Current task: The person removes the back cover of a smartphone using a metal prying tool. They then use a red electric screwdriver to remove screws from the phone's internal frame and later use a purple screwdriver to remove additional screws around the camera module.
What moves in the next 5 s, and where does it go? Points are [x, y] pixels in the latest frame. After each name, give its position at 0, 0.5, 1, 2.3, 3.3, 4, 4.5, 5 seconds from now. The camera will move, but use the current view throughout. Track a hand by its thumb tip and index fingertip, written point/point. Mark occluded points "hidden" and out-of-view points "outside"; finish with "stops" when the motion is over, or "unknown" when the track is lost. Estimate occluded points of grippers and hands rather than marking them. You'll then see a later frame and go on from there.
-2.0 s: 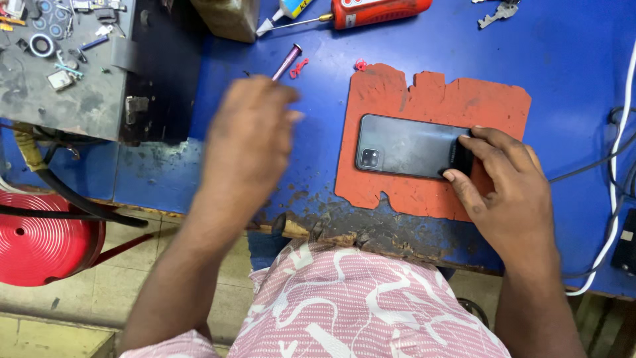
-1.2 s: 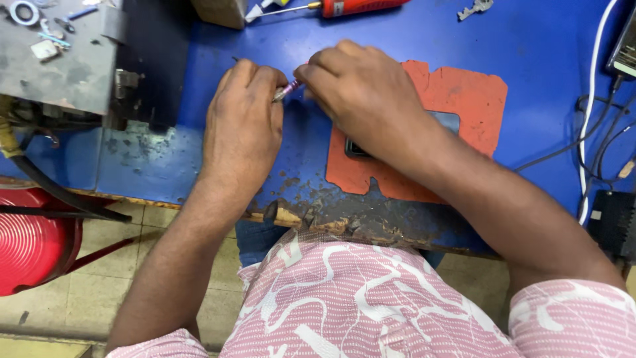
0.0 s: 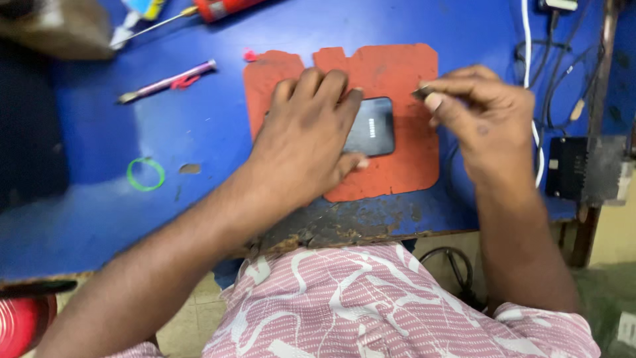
smartphone body: [338, 129] [322, 123] [319, 126] [320, 124] [322, 129] [325, 120] [327, 117] [336, 114]
dark phone back cover: [343, 128] [326, 122] [324, 126] [324, 124] [323, 131] [324, 130] [328, 135] [321, 126]
small metal prying blade: [421, 92] [398, 94] [399, 95] [393, 92] [384, 97] [390, 98] [383, 123] [388, 143]
left hand: [365, 162]/[358, 89] [361, 161]/[354, 83] [360, 163]/[350, 86] [359, 158]/[355, 86] [359, 157]/[370, 92] [361, 157]/[366, 101] [359, 159]/[353, 99] [351, 153]/[335, 83]
right hand: [430, 100]/[429, 87] [403, 103]/[406, 97] [402, 104]/[407, 102] [409, 87]/[397, 90] [421, 94]/[400, 95] [398, 98]/[397, 90] [395, 119]/[393, 113] [396, 143]/[392, 135]

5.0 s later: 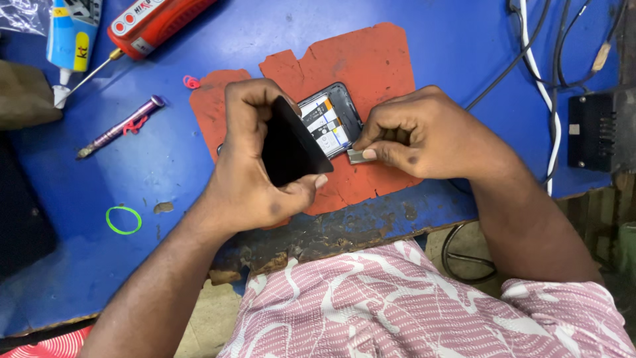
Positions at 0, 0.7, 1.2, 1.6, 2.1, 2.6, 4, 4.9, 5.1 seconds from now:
smartphone body: [296, 134] [295, 138] [270, 165] [270, 165] [278, 162] stops
dark phone back cover: [286, 145] [265, 142] [273, 154] [272, 161] [279, 161] [272, 162] [274, 129] outside [271, 49]
small metal prying blade: [359, 155] [368, 109] [357, 116] stops
left hand: [315, 174]/[280, 108] [298, 184]/[265, 105] [243, 164]/[265, 95] [210, 162]/[188, 119] [261, 202]/[225, 134] [262, 201]/[230, 138] [265, 204]/[211, 130] [261, 207]/[228, 145] [228, 157]/[174, 79]
right hand: [369, 154]/[364, 145] [362, 90]/[368, 83] [318, 137]/[288, 140] [322, 177]/[296, 156] [313, 195]/[288, 162] [283, 189]/[266, 168] [304, 99]/[301, 94] outside [315, 54]/[301, 25]

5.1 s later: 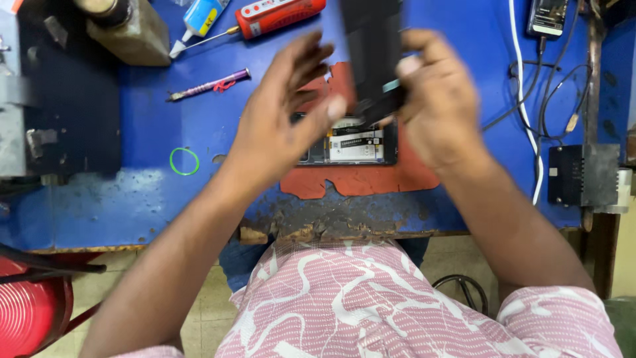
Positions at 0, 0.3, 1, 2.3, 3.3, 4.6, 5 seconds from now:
dark phone back cover: [374, 52] [273, 54] [292, 64] [279, 81] [270, 68] [221, 56] [228, 55]
red electric screwdriver: [279, 14] [279, 14] [427, 27] [427, 63] [409, 75] [378, 99] [360, 113]
left hand: [335, 110]/[312, 45] [288, 43]/outside [235, 18]/[325, 23] [250, 22]/[313, 19] [252, 29]/[284, 14] [155, 17]/[203, 6] [159, 18]/[212, 5]
right hand: [407, 62]/[401, 41] outside [409, 47]/outside [423, 73]/[430, 51] [398, 85]/[407, 63] [368, 108]/[375, 81] [355, 127]/[356, 91]

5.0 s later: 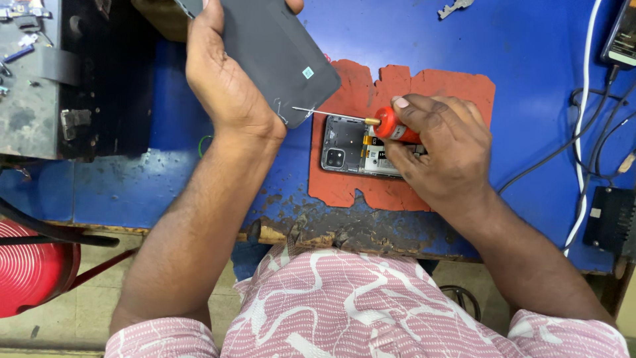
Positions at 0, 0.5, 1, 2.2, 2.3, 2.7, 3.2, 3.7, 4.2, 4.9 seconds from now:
dark phone back cover: [270, 48] [283, 51] [294, 55] [354, 118] [354, 118] [356, 117] [346, 118] [343, 113] [340, 114] [328, 97]
red electric screwdriver: [403, 127] [396, 127] [395, 132] [452, 98] [451, 98] [444, 103] [429, 109] [421, 116] [415, 120] [398, 140]
left hand: outside outside outside [343, 41]/[402, 29] [340, 39]/[403, 28] [332, 39]/[400, 32] [320, 25]/[393, 32] [317, 20]/[385, 30] [316, 18]/[377, 36] [294, 7]/[358, 52]
right hand: [391, 138]/[401, 102] [384, 140]/[396, 106] [381, 144]/[392, 110] [430, 104]/[460, 75] [427, 101]/[459, 76] [425, 106]/[450, 79] [410, 117]/[435, 85] [401, 123]/[421, 88] [398, 130]/[416, 96] [385, 149]/[394, 121]

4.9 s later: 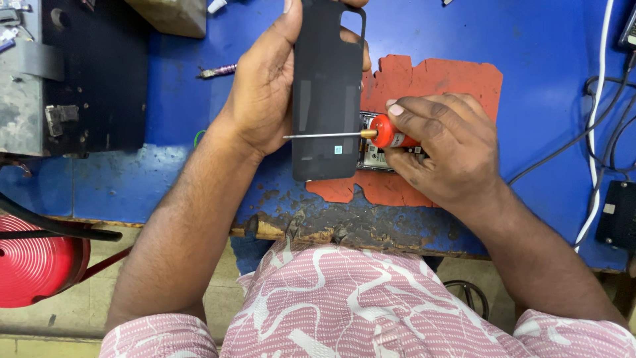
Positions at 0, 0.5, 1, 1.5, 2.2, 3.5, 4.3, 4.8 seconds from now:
dark phone back cover: [328, 89] [308, 77] [305, 79] [307, 81] hidden [389, 72] stops
red electric screwdriver: [400, 133] [450, 96] [452, 97] [449, 98] [539, 40] [510, 203] [503, 218] [492, 226]
left hand: outside/[356, 41] outside/[337, 34] outside/[332, 18] outside/[330, 11] unknown
right hand: [388, 143]/[396, 113] [432, 102]/[453, 75] [433, 102]/[456, 74] [433, 106]/[456, 79] [508, 66]/[544, 34] [488, 207]/[513, 187] [480, 221]/[505, 201] [469, 228]/[493, 205]

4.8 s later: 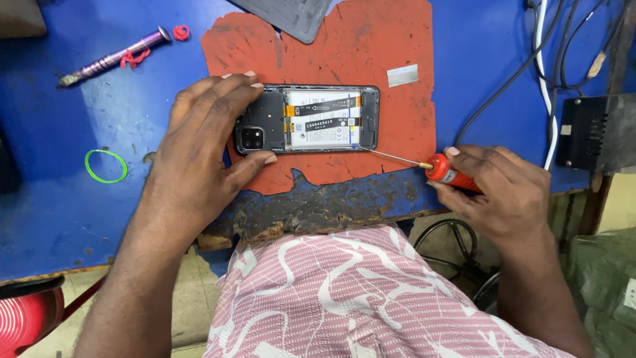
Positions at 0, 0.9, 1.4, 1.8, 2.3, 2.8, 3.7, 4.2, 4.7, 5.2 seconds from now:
red electric screwdriver: [457, 175] [449, 174] [433, 172] [427, 171] [413, 170] [404, 171] [391, 172] [384, 172] [385, 175] [377, 173]
left hand: [273, 162]/[255, 88] [275, 166]/[258, 90] [275, 166]/[257, 90] [280, 170]/[258, 93] [282, 174]/[257, 99] [284, 178]/[259, 100] [276, 175]/[258, 98] [256, 173]/[255, 98] stops
right hand: [434, 180]/[456, 152] [427, 178]/[445, 152] [412, 179]/[431, 152] [409, 178]/[424, 152] [397, 176]/[409, 150] [387, 177]/[399, 153] [378, 181]/[383, 155] [374, 181]/[376, 155] [371, 182]/[376, 155] [365, 183]/[364, 154]

